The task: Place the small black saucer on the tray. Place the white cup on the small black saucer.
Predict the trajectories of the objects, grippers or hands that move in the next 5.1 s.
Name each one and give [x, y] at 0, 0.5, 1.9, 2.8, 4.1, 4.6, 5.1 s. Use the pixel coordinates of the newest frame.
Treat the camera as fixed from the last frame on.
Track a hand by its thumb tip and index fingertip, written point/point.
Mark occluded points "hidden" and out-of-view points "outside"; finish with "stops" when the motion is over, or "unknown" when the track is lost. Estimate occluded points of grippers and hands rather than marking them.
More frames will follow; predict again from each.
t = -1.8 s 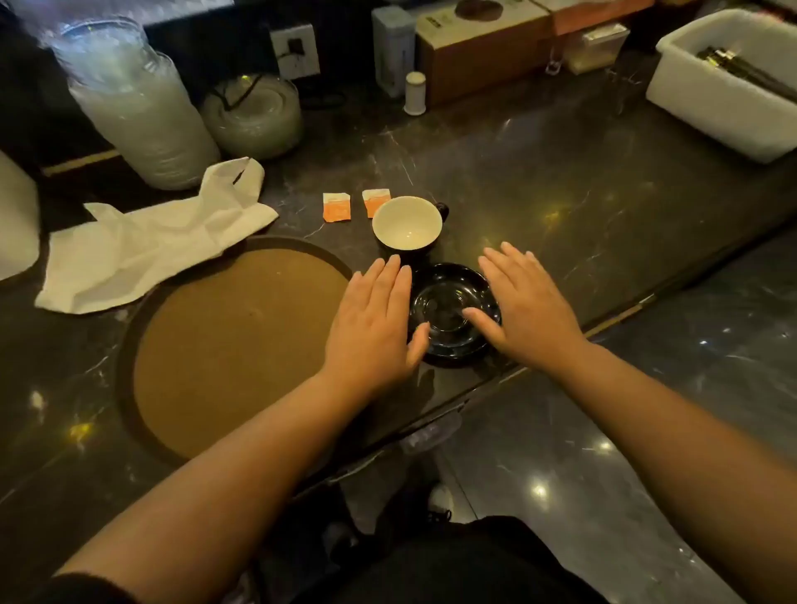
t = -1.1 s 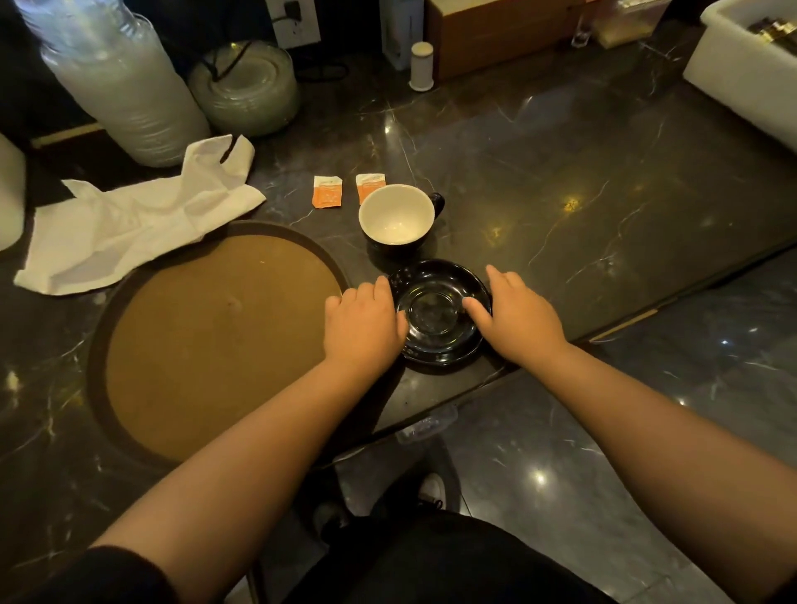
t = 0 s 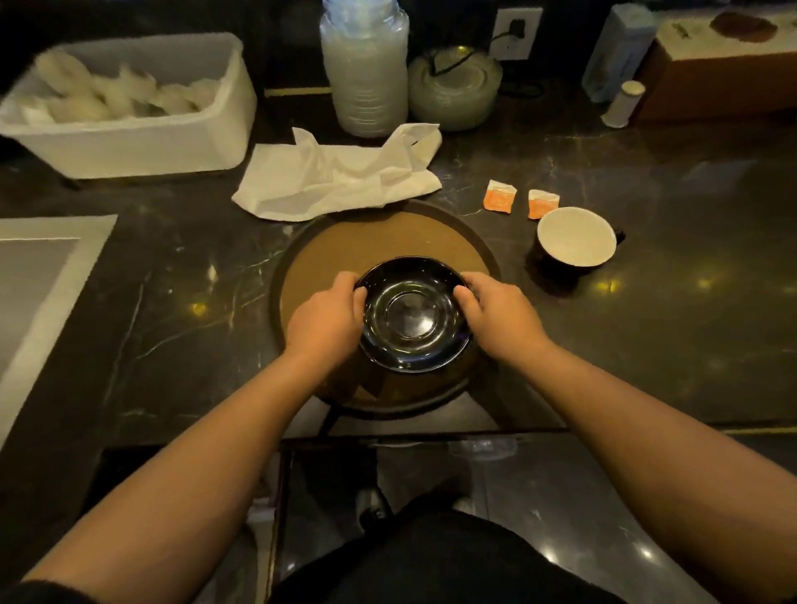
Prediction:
small black saucer: [412, 314] [343, 338] stops
cup, white inside and black outside: [575, 242] [575, 242] [575, 242] [575, 242] [550, 238] [392, 289] [327, 323]
left hand: [362, 285]/[355, 285] [293, 308]/[291, 307] [328, 317]/[320, 278] [535, 279]/[527, 220] [534, 274]/[529, 206] [381, 332]/[363, 253] [316, 362]/[304, 290]
right hand: [457, 283]/[449, 277] [383, 311]/[385, 306] [377, 315]/[407, 270] [556, 284]/[592, 241] [557, 277]/[573, 213] [402, 332]/[418, 257] [337, 364]/[352, 293]

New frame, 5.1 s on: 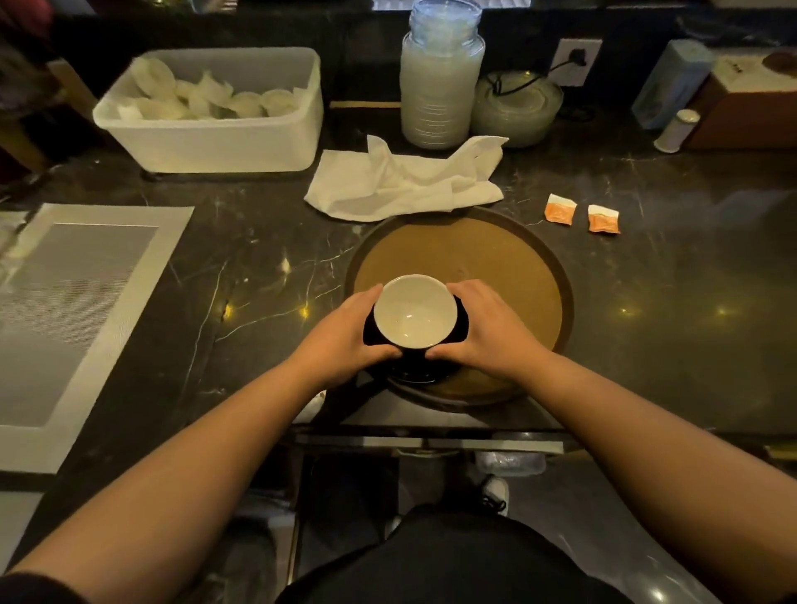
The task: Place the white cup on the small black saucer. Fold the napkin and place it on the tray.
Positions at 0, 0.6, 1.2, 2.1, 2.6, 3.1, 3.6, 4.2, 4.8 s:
white napkin: [405, 182] [405, 182] [405, 182] [405, 182] [405, 182] [405, 182] [405, 182] [405, 182] [421, 176]
left hand: [403, 351]/[392, 282] [402, 360]/[395, 291] [403, 356]/[397, 290] [402, 353]/[397, 290] [400, 357]/[392, 282] [388, 281]/[365, 233] [399, 226]/[380, 187] [394, 163]/[385, 132] [367, 129]/[370, 130]
right hand: [425, 353]/[438, 287] [424, 362]/[439, 296] [427, 359]/[443, 293] [423, 357]/[441, 291] [423, 360]/[444, 288] [467, 279]/[492, 230] [464, 221]/[483, 182] [479, 154]/[488, 123] [496, 133]/[491, 133]

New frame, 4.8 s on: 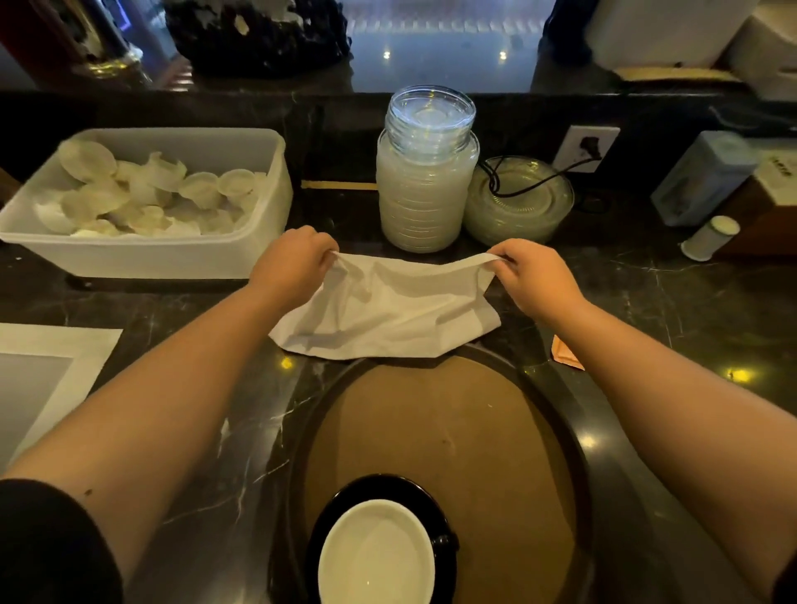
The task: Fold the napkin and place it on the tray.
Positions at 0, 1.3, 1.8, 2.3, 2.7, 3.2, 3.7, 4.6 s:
white napkin: [398, 305] [419, 438] [424, 348] [421, 356] [429, 356] [432, 356] [417, 346] [353, 349]
left hand: [331, 250]/[336, 247] [207, 395]/[224, 384] [281, 276]/[284, 273] [291, 288]/[294, 284] [336, 327]/[319, 293] [338, 359]/[325, 323] [335, 358]/[325, 323] [276, 395]/[275, 358]
right hand: [492, 260]/[486, 256] [667, 405]/[657, 396] [558, 276]/[558, 274] [538, 288]/[540, 289] [566, 317]/[578, 310] [545, 358]/[554, 373] [504, 275]/[506, 285] [282, 343]/[296, 341]

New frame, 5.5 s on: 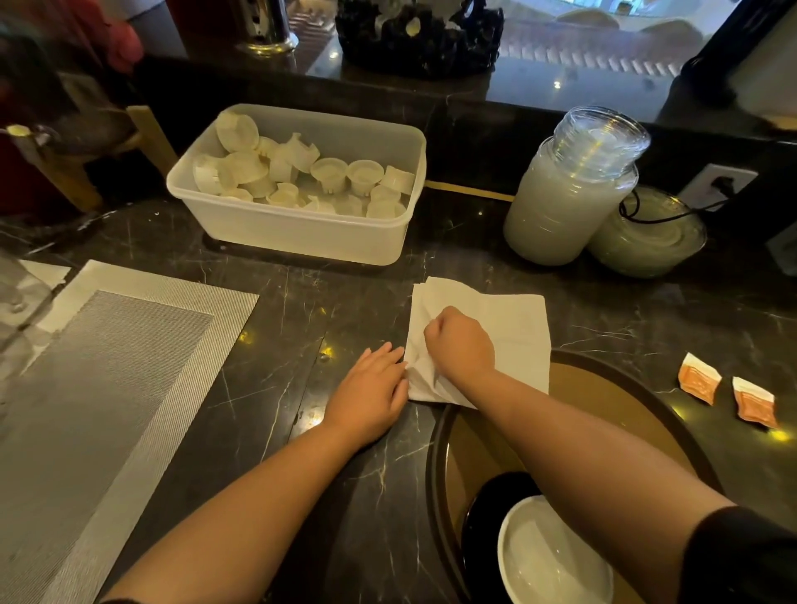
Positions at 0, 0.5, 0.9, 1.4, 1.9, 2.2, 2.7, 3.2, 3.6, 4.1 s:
left hand: [405, 374]/[409, 357] [399, 375]/[408, 360] [401, 380]/[405, 376] [401, 379]/[405, 376] [401, 380]/[405, 376] [402, 381]/[406, 377] [402, 381]/[408, 367] [408, 404]/[417, 372] [416, 421]/[419, 386] [416, 385]/[416, 356]
right hand: [435, 315]/[439, 326] [423, 326]/[428, 336] [438, 302]/[436, 293] [428, 288]/[423, 290] [428, 292]/[422, 294] [430, 292]/[422, 287] [435, 287]/[430, 288] [415, 331]/[415, 295] [518, 285]/[533, 276] [555, 297]/[539, 288]

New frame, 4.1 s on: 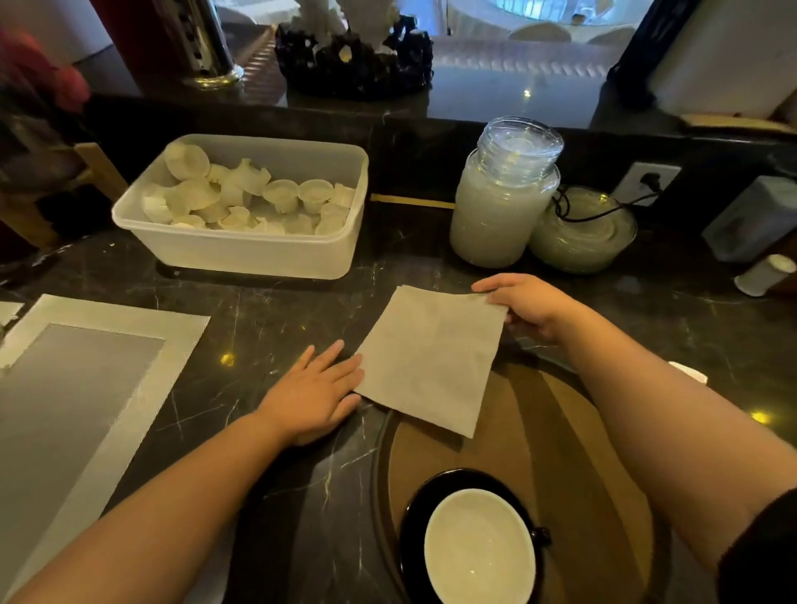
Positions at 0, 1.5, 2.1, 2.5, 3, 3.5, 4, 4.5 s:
white napkin: [433, 356] [510, 416] [495, 399] [500, 406] [494, 410] [504, 410] [546, 411] [532, 427]
left hand: [359, 393]/[364, 365] [438, 450]/[456, 450] [443, 367]/[439, 359] [453, 402]/[462, 366] [442, 379]/[445, 359] [470, 410]/[475, 378] [509, 423]/[496, 413] [504, 396]/[491, 403]
right hand: [488, 298]/[473, 290] [597, 457]/[594, 463] [563, 385]/[571, 381] [570, 400]/[586, 384] [571, 400]/[576, 397] [560, 412]/[570, 425] [600, 363]/[609, 355] [559, 396]/[564, 386]

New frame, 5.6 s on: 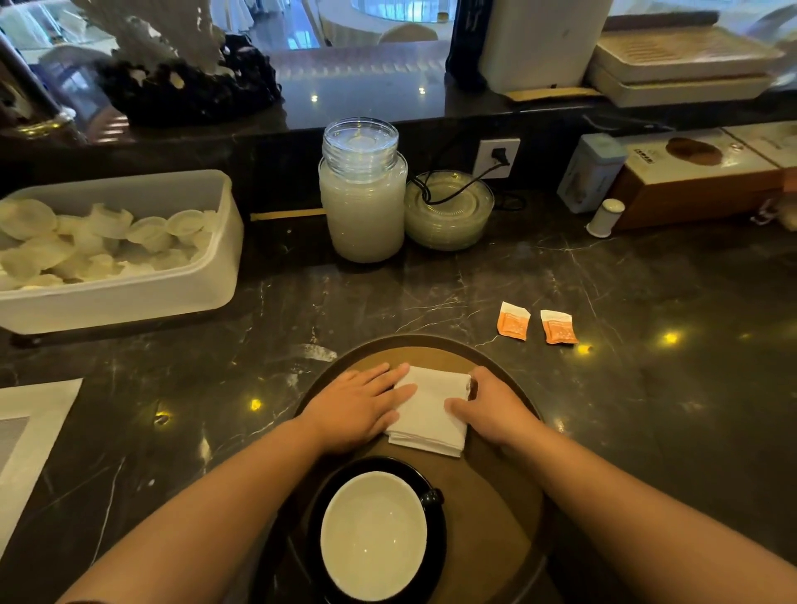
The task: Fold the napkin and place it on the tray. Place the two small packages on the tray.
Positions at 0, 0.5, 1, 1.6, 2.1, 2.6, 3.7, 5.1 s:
white napkin: [431, 410] [486, 407] [492, 477] [486, 486] [486, 486] [495, 491] stops
small orange and white packet: [513, 320] [513, 320] [513, 320] [513, 320] [513, 320] [513, 320] [498, 315] [503, 335]
small orange and white packet: [558, 328] [558, 328] [558, 328] [558, 328] [558, 328] [558, 328] hidden [514, 328]
left hand: [399, 412]/[415, 378] [455, 380]/[458, 380] [467, 452]/[462, 457] [464, 458]/[454, 451] [452, 419]/[439, 407] [400, 406]/[397, 366] [397, 403]/[395, 367] [396, 398]/[399, 366]
right hand: [444, 400]/[457, 387] [496, 387]/[491, 365] [522, 476]/[532, 455] [510, 492]/[521, 475] [487, 541]/[493, 526] [526, 328]/[527, 343] [497, 322]/[503, 318] [507, 324]/[517, 306]

